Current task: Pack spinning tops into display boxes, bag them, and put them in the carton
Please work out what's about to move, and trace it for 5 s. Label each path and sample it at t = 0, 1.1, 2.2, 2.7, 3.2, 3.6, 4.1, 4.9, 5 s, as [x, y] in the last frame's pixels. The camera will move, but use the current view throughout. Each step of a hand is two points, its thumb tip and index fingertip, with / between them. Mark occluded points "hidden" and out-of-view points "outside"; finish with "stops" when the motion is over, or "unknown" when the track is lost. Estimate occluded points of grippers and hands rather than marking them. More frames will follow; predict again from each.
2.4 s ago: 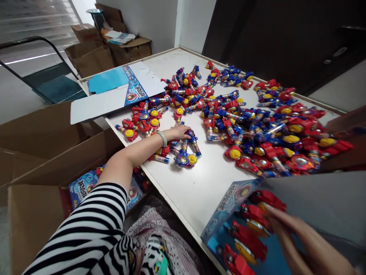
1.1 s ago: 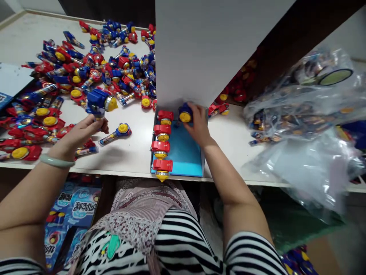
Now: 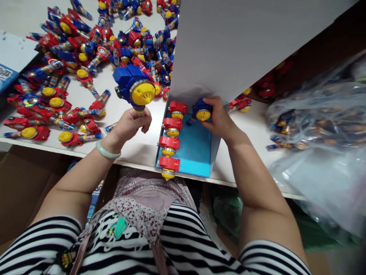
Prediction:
blue spinning top: [201, 111] [214, 120] hidden [216, 117] stops
blue spinning top: [135, 87] [193, 116] [195, 113] stops
blue spinning top: [112, 128] [112, 128] hidden [203, 133] [193, 131] stops
blue spinning top: hidden hidden hidden hidden [132, 111] [236, 138] [227, 138] [215, 138] [215, 136]
left hand: [152, 121]/[145, 119] [194, 117]/[201, 109] unknown
right hand: [196, 123]/[197, 102] [214, 127]/[213, 109] unknown

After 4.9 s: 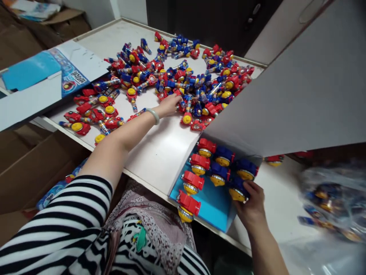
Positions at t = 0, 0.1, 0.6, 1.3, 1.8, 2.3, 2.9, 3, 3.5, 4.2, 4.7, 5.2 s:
blue spinning top: hidden hidden [197, 104] [180, 74] [271, 231] [218, 206] [214, 201] [214, 200] [211, 196] stops
blue spinning top: hidden hidden hidden [165, 115] [154, 161] [145, 167] [219, 253] [230, 252] [242, 261] [204, 221] stops
red spinning top: [188, 115] [188, 115] [188, 115] [188, 115] [188, 115] [188, 115] [188, 115] [188, 115] [188, 115] [173, 147] outside [259, 241]
red spinning top: hidden hidden hidden hidden hidden hidden hidden hidden hidden hidden [165, 146] [168, 117]
left hand: [177, 105]/[182, 102] [185, 101]/[190, 96] [189, 110]/[196, 108] [182, 82]/[182, 85] [171, 149]/[175, 140] [143, 142]/[142, 142] outside outside [175, 133]/[179, 124] [167, 155]/[166, 143] [202, 193]/[210, 165] [162, 125]/[157, 125]
right hand: [231, 191]/[239, 183] [230, 189]/[240, 181] [237, 200]/[253, 192] [245, 188]/[269, 176] [238, 215]/[287, 207] [207, 200]/[209, 189] [231, 264]/[240, 202] [232, 261]/[232, 205] [226, 245]/[273, 271] [200, 226]/[208, 217] [251, 243]/[330, 255] [243, 228]/[259, 222]

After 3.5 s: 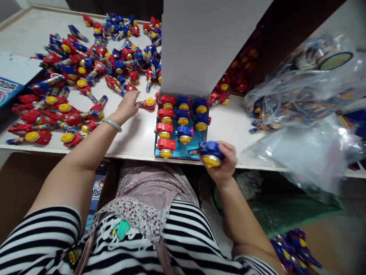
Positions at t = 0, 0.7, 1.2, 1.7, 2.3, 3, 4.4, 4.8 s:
blue spinning top: [209, 154] [184, 151] [182, 149] stops
red spinning top: [148, 104] [136, 101] [227, 129] [213, 137] [212, 137] [212, 135] [205, 136] [205, 136]
red spinning top: hidden hidden [123, 93] [131, 93] [139, 91] [158, 90] [209, 156] [203, 151]
left hand: [142, 104]/[143, 96] [137, 116]/[134, 110] [166, 119]/[166, 99] [129, 104]/[124, 105] [119, 106]/[124, 112] [134, 102]/[143, 111] [189, 154]/[190, 147] [149, 53]/[150, 43]
right hand: [202, 155]/[224, 144] [184, 158]/[185, 144] [205, 133]/[242, 112] [212, 144]/[215, 129] [214, 141]/[211, 128] [212, 140]/[209, 126] [203, 158]/[208, 144] [244, 107]/[255, 84]

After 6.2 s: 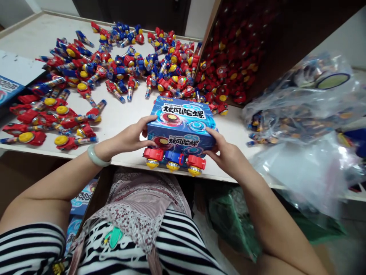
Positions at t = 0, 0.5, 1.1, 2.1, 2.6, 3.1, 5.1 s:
blue printed display box: [180, 128] [181, 127] [181, 125] [183, 126] [150, 121] [149, 120] [163, 142]
blue spinning top: [173, 160] [173, 160] [173, 160] [173, 160] [157, 156] hidden hidden
red spinning top: [195, 164] [195, 164] [195, 164] [195, 164] [180, 148] [186, 112] hidden
left hand: [156, 143]/[158, 117] [154, 145]/[156, 123] [154, 141]/[156, 125] [155, 98]/[160, 99] unknown
right hand: [206, 149]/[205, 127] [204, 147]/[205, 131] [203, 147]/[205, 132] [197, 168]/[197, 158] [177, 150]/[176, 142] [185, 114]/[186, 113] [286, 128]/[281, 127]

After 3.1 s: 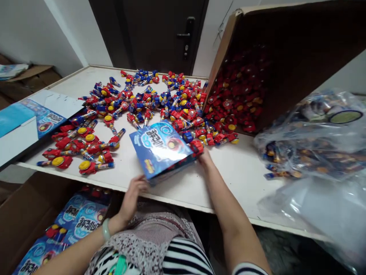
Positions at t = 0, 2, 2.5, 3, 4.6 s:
blue printed display box: [162, 151] [176, 177] stops
clear plastic bag: hidden [311, 208] [237, 142] [172, 123] [167, 137]
right hand: [194, 144]/[195, 143] [301, 164]/[296, 163] [152, 173]/[149, 177] [188, 149]/[194, 133] [190, 141]/[198, 138]

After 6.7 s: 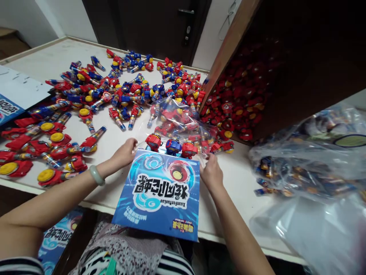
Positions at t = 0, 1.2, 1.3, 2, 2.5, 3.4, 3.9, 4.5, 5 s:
clear plastic bag: [174, 131] [172, 149] [170, 148] [165, 165] [163, 182] [161, 192] [155, 209] [151, 223] [123, 239]
left hand: [143, 151]/[140, 145] [127, 177]/[130, 171] [134, 169]/[136, 161] [123, 191]/[126, 193] [107, 222]/[112, 225] [115, 229]/[120, 224] [79, 229]/[83, 220] [66, 229]/[77, 227] [70, 252]/[79, 242]
right hand: [198, 162]/[201, 155] [197, 202]/[196, 199] [195, 188]/[197, 180] [192, 202]/[188, 198] [190, 236]/[184, 233] [179, 237]/[174, 231] [200, 265]/[205, 248] [221, 251]/[221, 266] [72, 238]/[81, 236]

